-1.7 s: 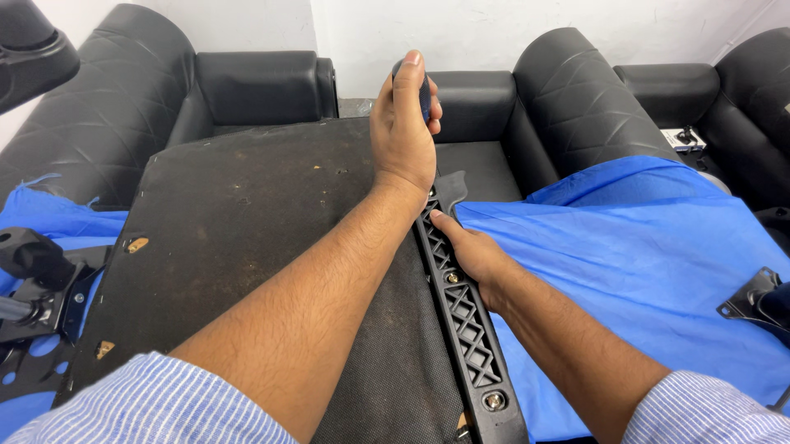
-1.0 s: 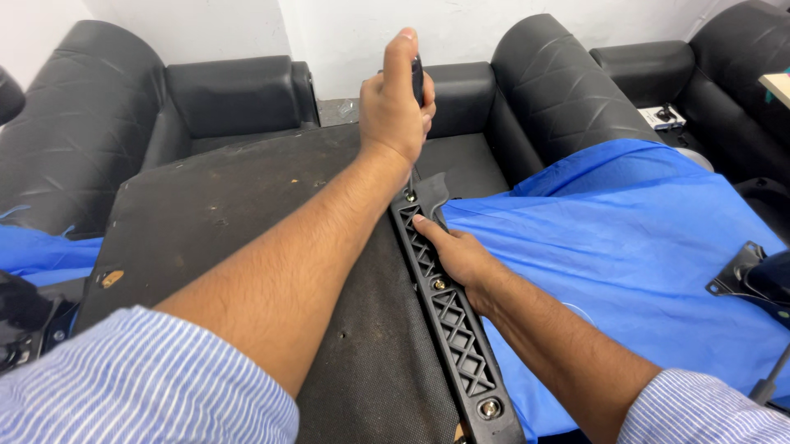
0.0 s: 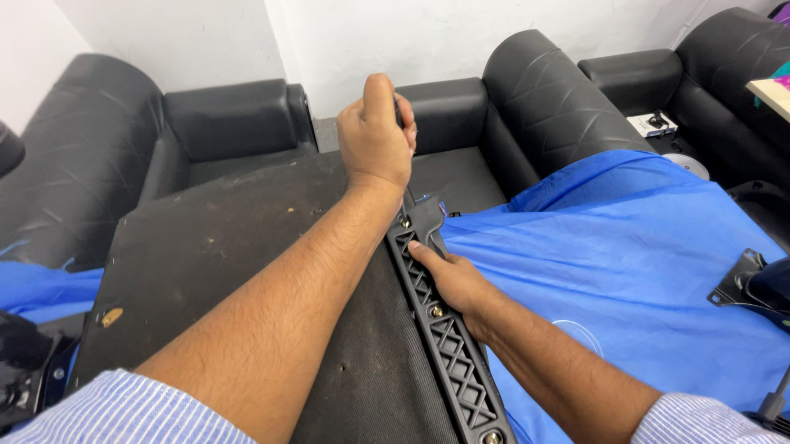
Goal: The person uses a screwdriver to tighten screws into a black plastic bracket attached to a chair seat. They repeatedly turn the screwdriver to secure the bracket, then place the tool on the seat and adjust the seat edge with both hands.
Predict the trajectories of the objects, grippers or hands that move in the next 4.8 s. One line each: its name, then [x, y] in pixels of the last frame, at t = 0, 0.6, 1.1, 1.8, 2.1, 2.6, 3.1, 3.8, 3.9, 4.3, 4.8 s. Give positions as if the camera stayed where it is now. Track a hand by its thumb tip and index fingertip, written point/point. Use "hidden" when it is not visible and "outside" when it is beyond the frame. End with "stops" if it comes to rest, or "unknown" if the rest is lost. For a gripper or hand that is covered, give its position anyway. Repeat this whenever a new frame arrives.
black-handled screwdriver: [401, 128] [393, 146] [394, 160] [403, 165] [388, 218] [485, 238] [373, 312] [76, 420] [59, 421] [42, 434] outside
black chair seat with plastic bracket: [339, 339] [339, 339] [339, 339] [339, 339] [339, 339] [263, 331] [271, 352] [261, 353] [257, 354] [265, 347] [237, 372]
left hand: [382, 77]/[405, 124] [392, 63]/[403, 106] [373, 92]/[391, 132] [408, 87]/[416, 135] [371, 176]/[401, 209] [493, 387]/[439, 302] [401, 327]/[376, 304] [105, 426]/[107, 428] [84, 435]/[84, 434] outside/[53, 434] outside
right hand: [414, 245]/[408, 275] [412, 244]/[409, 275] [412, 243]/[412, 271] [408, 242]/[401, 277] [405, 252]/[436, 200] [484, 270]/[490, 273] [411, 359]/[394, 322] [422, 334]/[452, 287] [427, 333]/[455, 295] [437, 333]/[472, 289] [278, 406]/[306, 332]

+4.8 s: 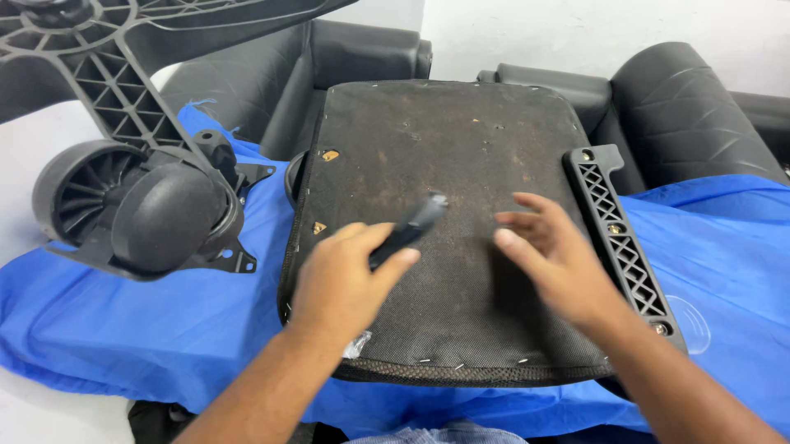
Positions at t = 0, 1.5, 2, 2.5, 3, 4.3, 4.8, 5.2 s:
black-handled screwdriver: [397, 239] [414, 215] [271, 257] [309, 215] [132, 267] [433, 213] [578, 201] [574, 199]
black star-shaped chair base with casters: [99, 62] [99, 62] [72, 72] [87, 87] [80, 87] stops
left hand: [411, 259]/[400, 236] [406, 273]/[400, 244] [400, 275]/[401, 249] [396, 268]/[397, 247] [407, 278]/[395, 230] [395, 258]/[385, 222] [398, 255]/[388, 219] [400, 253]/[390, 217]
right hand: [509, 239]/[517, 202] [452, 271]/[449, 228] [315, 308]/[306, 256] [338, 261]/[336, 219] [211, 310]/[192, 254] [448, 246]/[466, 222] [575, 230]/[606, 216] [563, 230]/[603, 204]

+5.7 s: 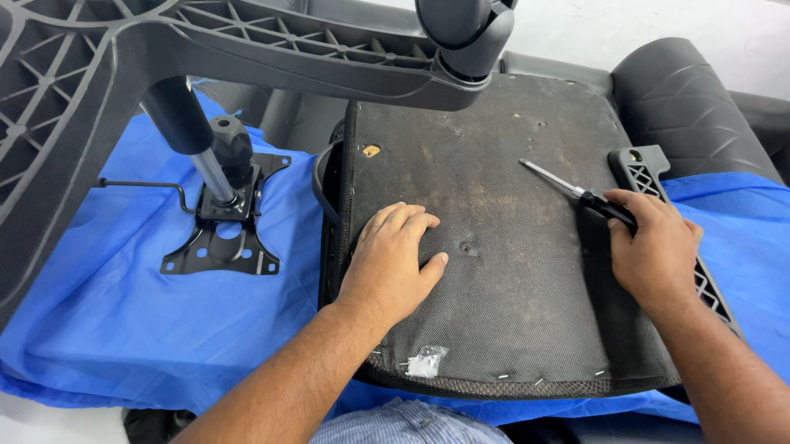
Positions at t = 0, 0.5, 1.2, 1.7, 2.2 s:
black-handled screwdriver: [588, 199] [567, 205] [564, 198] stops
black chair seat with plastic bracket: [500, 216] [502, 220] [492, 226] [470, 209] [465, 195]
left hand: [442, 258]/[431, 221] [441, 255]/[431, 218] [319, 207]/[305, 211] [342, 197]/[333, 225] [336, 201]/[329, 221]
right hand: [614, 224]/[610, 195] [590, 228]/[597, 186] [342, 306]/[332, 273] [317, 317]/[336, 298] [307, 301]/[348, 275]

